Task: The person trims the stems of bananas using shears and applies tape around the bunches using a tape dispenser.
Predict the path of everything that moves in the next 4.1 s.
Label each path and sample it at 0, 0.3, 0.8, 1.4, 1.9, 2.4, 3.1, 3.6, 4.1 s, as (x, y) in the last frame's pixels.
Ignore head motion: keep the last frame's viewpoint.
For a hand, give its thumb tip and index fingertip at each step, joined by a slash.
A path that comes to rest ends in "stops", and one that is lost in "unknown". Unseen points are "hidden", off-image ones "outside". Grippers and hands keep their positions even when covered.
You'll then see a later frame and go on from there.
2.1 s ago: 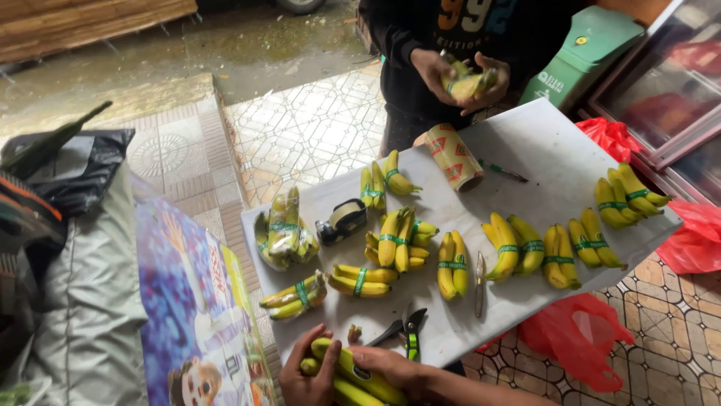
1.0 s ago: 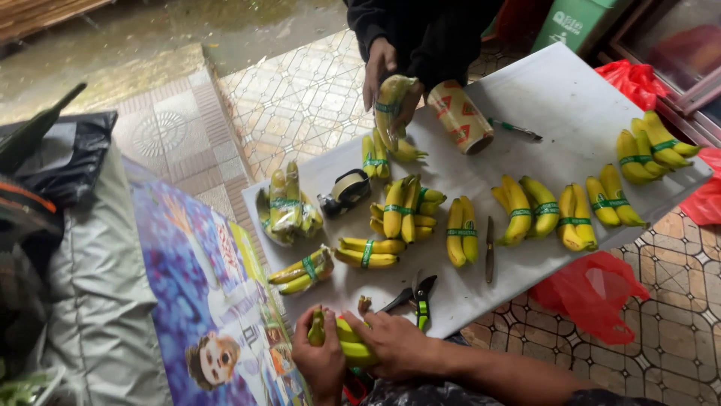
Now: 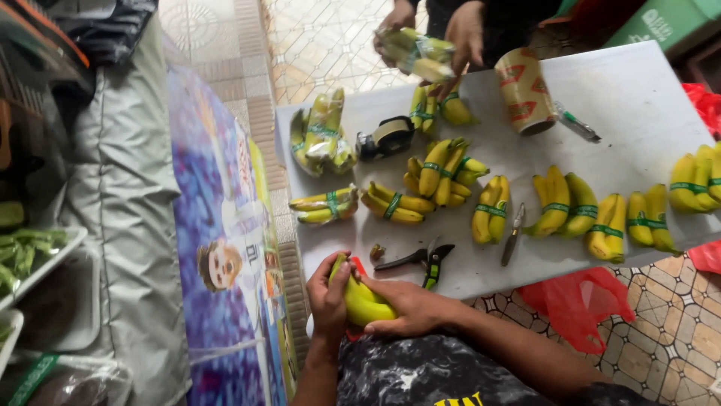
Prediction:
yellow-green banana bunch: (358, 298) (363, 283) (406, 241) (384, 243) (472, 251) (530, 325) (515, 315) stops
plastic-wrapped banana bunch: (415, 54) (415, 54) (415, 54) (415, 54) (415, 54) (415, 54) (373, 101) (374, 100) (378, 94)
red tape dispenser: (355, 302) (355, 302) (340, 293) (350, 292) (351, 282) stops
left hand: (346, 264)/(351, 254) (323, 266)/(331, 250) (337, 268)/(335, 276) (353, 270)/(348, 275) (325, 200)/(321, 213) (350, 111)/(351, 117) (352, 120)/(356, 122) (356, 117)/(357, 124) (370, 124)/(357, 123)
right hand: (366, 329)/(361, 273) (367, 324)/(362, 272) (406, 268)/(407, 228) (387, 272)/(387, 232) (460, 270)/(458, 266) (511, 331)/(518, 329) (502, 318)/(503, 319) stops

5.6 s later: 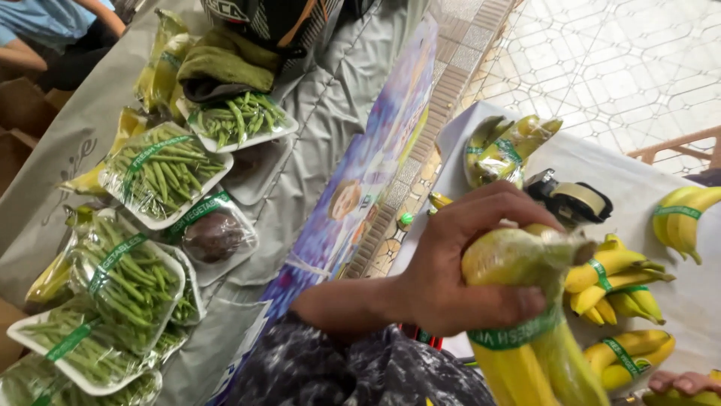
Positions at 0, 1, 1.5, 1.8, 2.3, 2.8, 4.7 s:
yellow-green banana bunch: (682, 398) outside outside outside outside outside outside
plastic-wrapped banana bunch: (527, 316) outside outside outside outside outside (571, 168)
left hand: (541, 299)/(556, 235) outside/(564, 363) outside/(563, 370) outside/(561, 367) outside/(568, 368) outside/(570, 376) (580, 160)/(581, 141)

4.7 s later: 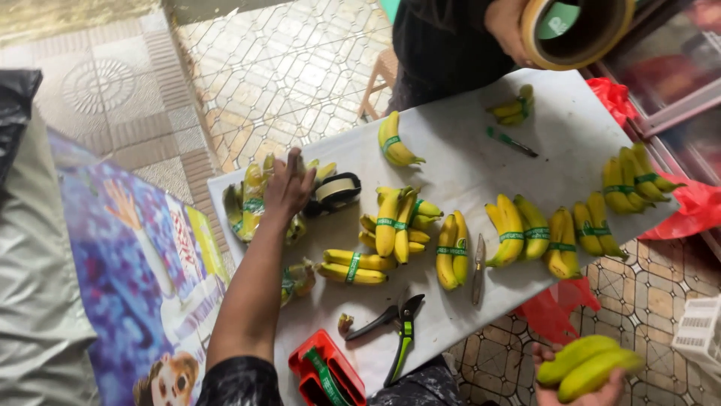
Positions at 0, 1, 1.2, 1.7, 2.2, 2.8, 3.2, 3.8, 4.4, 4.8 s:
yellow-green banana bunch: (588, 364) (487, 291) (389, 285) (306, 305) (301, 305) (304, 317) (292, 326) (307, 328) (305, 329) (302, 333)
red tape dispenser: (327, 372) (326, 382) (332, 379) (338, 376) (335, 377) (339, 376) stops
left hand: (311, 167)/(298, 156) (300, 348)/(301, 343) (321, 354)/(311, 343) (317, 344)/(321, 343) (316, 359)/(314, 369) (338, 367)/(335, 367) (343, 382)/(343, 380) (303, 332)/(300, 339) (296, 309)/(294, 316) (294, 309)/(295, 310)
right hand: (626, 364)/(576, 345) (493, 320)/(469, 298) (400, 326)/(396, 299) (324, 327)/(301, 283) (318, 329)/(296, 283) (321, 342)/(298, 299) (313, 348)/(282, 311) (318, 345)/(297, 311) (331, 335)/(319, 305) (328, 342)/(280, 291)

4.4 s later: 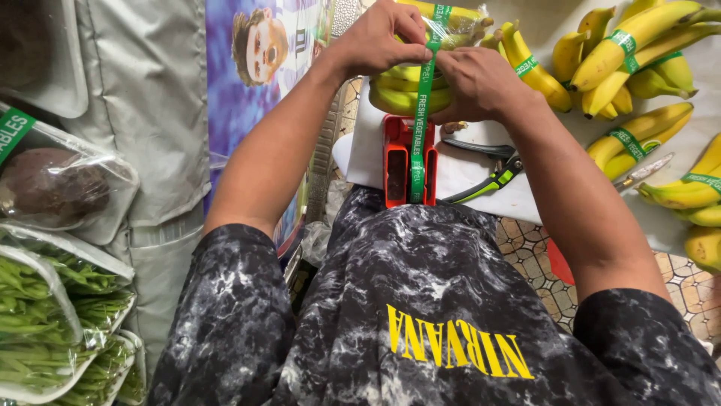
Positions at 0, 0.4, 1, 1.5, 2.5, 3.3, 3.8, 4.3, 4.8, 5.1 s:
left hand: (429, 58)/(421, 64) (424, 56)/(427, 58) (422, 60)/(419, 62) (414, 67)/(402, 67) (408, 88)/(396, 71) (390, 76)/(384, 82) (382, 80)/(384, 86) (369, 56)/(374, 71) (367, 54)/(397, 75) (377, 85)/(342, 49)
right hand: (430, 118)/(443, 76) (422, 121)/(426, 19) (421, 123)/(420, 27) (426, 123)/(414, 44) (436, 129)/(427, 90) (435, 126)/(435, 121) (439, 117)/(446, 85) (439, 89)/(441, 79) (423, 88)/(418, 50) (430, 95)/(424, 65)

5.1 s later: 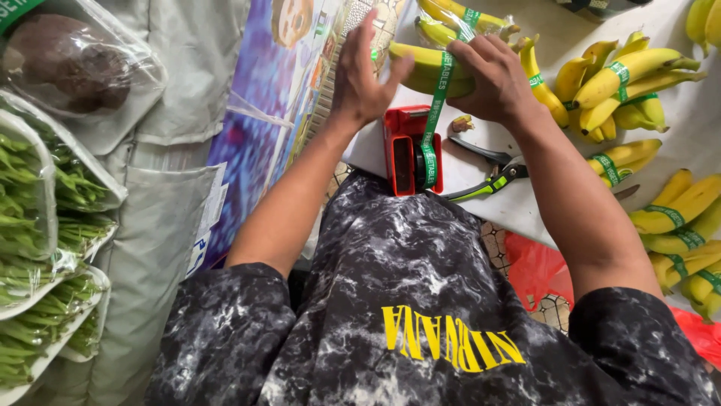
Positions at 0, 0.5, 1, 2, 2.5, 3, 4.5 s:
yellow-green banana bunch: (434, 69) (432, 74) (434, 74) (433, 79) (435, 78) (420, 82) (422, 71)
left hand: (408, 58)/(377, 21) (428, 117)/(413, 114) (429, 105)/(426, 108) (431, 108)/(417, 44) (429, 104)/(429, 67) (415, 97)/(407, 66) (417, 87)/(405, 63)
right hand: (447, 85)/(451, 52) (446, 101)/(444, 52) (447, 103)/(443, 55) (449, 113)/(438, 68) (440, 98)/(436, 76) (451, 99)/(448, 103) (426, 93)/(436, 99)

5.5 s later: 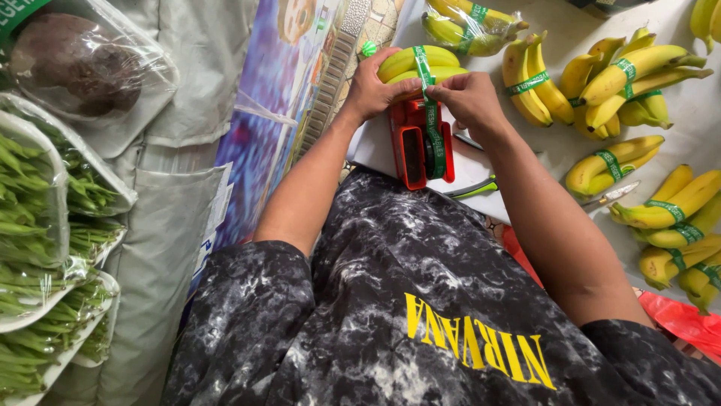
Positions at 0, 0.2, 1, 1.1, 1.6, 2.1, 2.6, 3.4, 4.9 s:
yellow-green banana bunch: (421, 67) (420, 67) (447, 46) (461, 44) (533, 68) (673, 180) (639, 204) (607, 189) (630, 226)
left hand: (419, 83)/(405, 54) (419, 83)/(406, 55) (442, 73)/(424, 31) (452, 76)/(432, 29) (492, 125)/(467, 61) (585, 236)/(612, 211) (582, 222)/(588, 156) (533, 142)/(526, 150) (590, 179)/(621, 147)
right hand: (427, 86)/(434, 98) (426, 86)/(437, 96) (448, 80)/(456, 101) (456, 82)/(463, 100) (512, 111)/(518, 120) (690, 234)/(670, 134) (710, 240)/(653, 145) (602, 190)/(614, 170) (648, 239)/(619, 179)

